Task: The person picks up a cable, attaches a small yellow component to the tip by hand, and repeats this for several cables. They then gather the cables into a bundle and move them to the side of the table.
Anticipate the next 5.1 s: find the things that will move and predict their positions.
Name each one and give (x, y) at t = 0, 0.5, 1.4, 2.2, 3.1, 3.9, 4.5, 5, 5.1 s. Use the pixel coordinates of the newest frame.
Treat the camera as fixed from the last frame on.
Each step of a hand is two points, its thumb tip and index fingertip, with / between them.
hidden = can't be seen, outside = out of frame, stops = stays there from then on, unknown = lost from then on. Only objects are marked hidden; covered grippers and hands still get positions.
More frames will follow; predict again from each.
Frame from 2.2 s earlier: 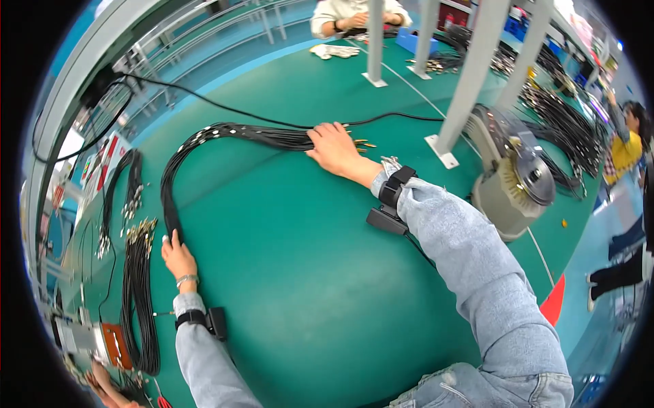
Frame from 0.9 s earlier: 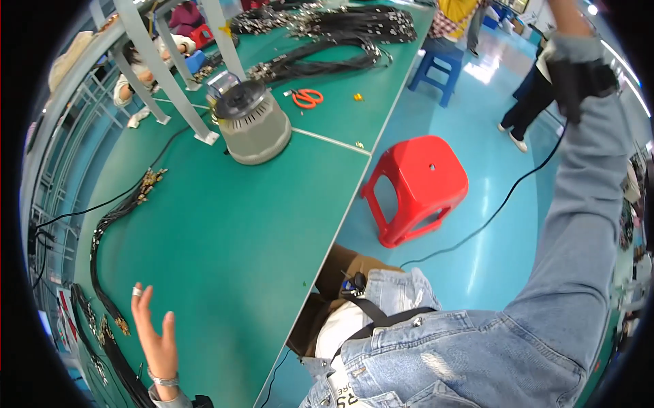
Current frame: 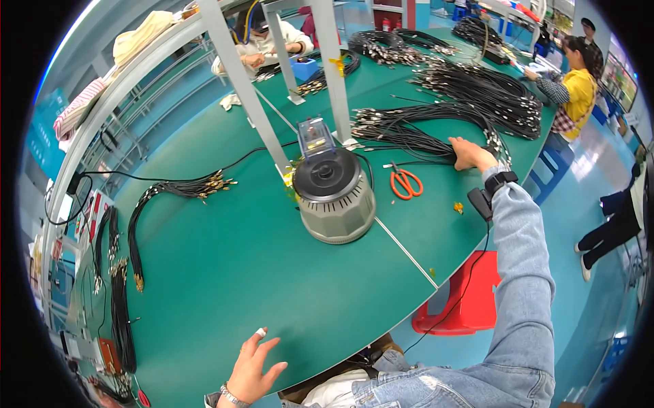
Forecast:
black cable bundle with silver tips: (455, 138) (455, 141) (499, 112) (519, 127) (527, 175) (499, 218) (510, 221) (551, 291) (539, 347)
left hand: (284, 368)/(275, 342) (300, 364)/(295, 340) (329, 359)/(334, 335) (409, 326)/(417, 318) (437, 144)/(423, 159) (455, 164)/(442, 131) (453, 147)/(431, 119) (435, 87)/(407, 32) (378, 77)/(355, 10)
right hand: (460, 166)/(452, 140) (460, 161)/(459, 153) (480, 99)/(485, 96) (499, 82)/(507, 90) (567, 94)/(566, 103) (551, 159)/(550, 177) (577, 170)/(571, 182) unknown

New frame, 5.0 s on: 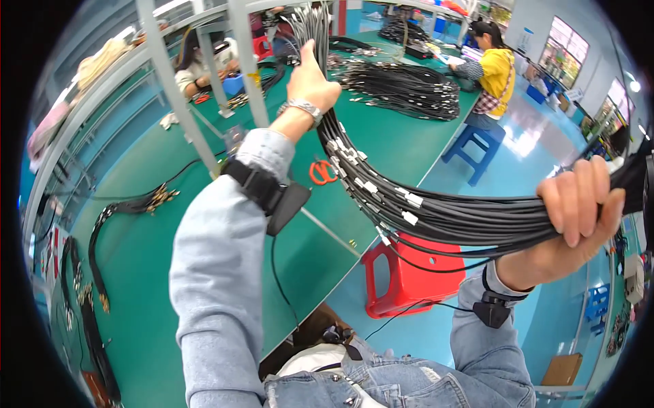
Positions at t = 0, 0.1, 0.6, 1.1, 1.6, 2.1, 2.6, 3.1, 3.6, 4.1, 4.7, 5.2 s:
black cable bundle with silver tips: (429, 216) (413, 246) outside (170, 373) (152, 372) (138, 366) (131, 352) (130, 345) (125, 355) (124, 345) stops
left hand: (329, 85)/(307, 44) (275, 84)/(258, 35) (104, 339)/(80, 308) (133, 344)/(114, 321) (121, 349)/(100, 333) (179, 377)/(154, 357) (147, 364)/(134, 355) (160, 355)/(145, 337) (163, 344)/(149, 325) (182, 329)/(175, 325) (215, 300)/(209, 287) (221, 298)/(222, 297)
right hand: (621, 188)/(603, 202) (628, 206)/(610, 223) (162, 342)/(181, 351) (184, 287)/(186, 293) (196, 334)/(197, 327) (195, 314)/(171, 295) (184, 324)/(171, 307) (217, 292)/(193, 280) (230, 281)/(220, 271) (225, 290)/(219, 283) (224, 287)/(221, 283) (246, 227)/(246, 223)

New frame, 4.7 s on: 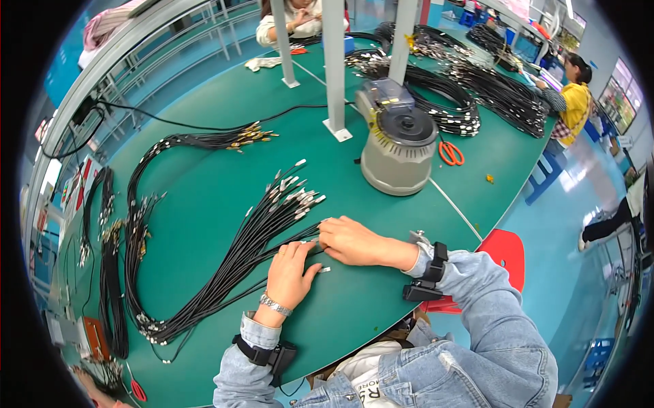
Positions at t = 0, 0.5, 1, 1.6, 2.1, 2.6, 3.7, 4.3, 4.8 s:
single black cable: (261, 286) (253, 292) (252, 292) (259, 301) (262, 309) stops
left hand: (315, 266)/(313, 249) (324, 265)/(323, 263) (323, 261)/(322, 255) (346, 269)/(347, 266) (352, 286)/(356, 283) (357, 289)/(358, 285) (359, 292)/(362, 286) (361, 293)/(364, 287) unknown
right hand: (328, 253)/(326, 246) (396, 188)/(393, 183) (416, 122)/(411, 112) (437, 167)/(432, 159) (429, 187)/(420, 185) unknown

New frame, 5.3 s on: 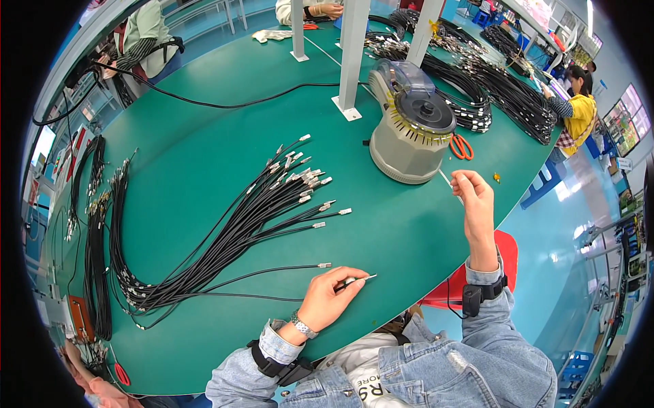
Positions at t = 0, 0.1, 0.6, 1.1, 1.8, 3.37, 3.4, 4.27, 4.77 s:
single black cable: (250, 296) (250, 296) (253, 296) (255, 297) (256, 295) (238, 299) stops
small yellow tape piece: hidden hidden hidden hidden (453, 132) (352, 241) (345, 245) (326, 241) (327, 240)
right hand: (460, 176)/(453, 175) (462, 174)/(454, 175) (467, 166)/(459, 165) (469, 120)/(460, 133) (460, 120)/(455, 136) (360, 239)/(364, 240) (351, 245)/(355, 244) (330, 247)/(336, 247) (331, 246)/(337, 248)

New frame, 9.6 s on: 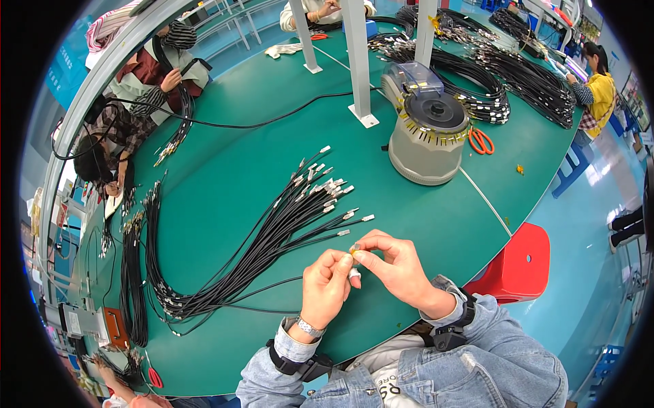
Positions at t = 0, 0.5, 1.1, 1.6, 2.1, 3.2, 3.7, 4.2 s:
single black cable: (268, 287) (268, 287) (274, 288) (275, 281) (273, 281) (264, 285) (239, 308) (242, 305)
small yellow tape piece: (353, 249) (397, 304) (397, 323) stops
small yellow tape piece: hidden hidden hidden hidden hidden (456, 97) (367, 194) (340, 252)
left hand: (348, 257)/(353, 264) (380, 303)/(379, 294) (332, 270)/(330, 265) (330, 263)/(328, 261) (329, 261)/(328, 258) (326, 259)/(325, 256) (315, 256)/(318, 251) (331, 250)/(333, 246)
right hand: (360, 257)/(353, 253) (416, 226)/(404, 225) (495, 124)/(487, 123) (454, 89)/(456, 96) (454, 93)/(456, 96) (454, 94)/(456, 94) (375, 188)/(375, 188) (342, 251)/(342, 251)

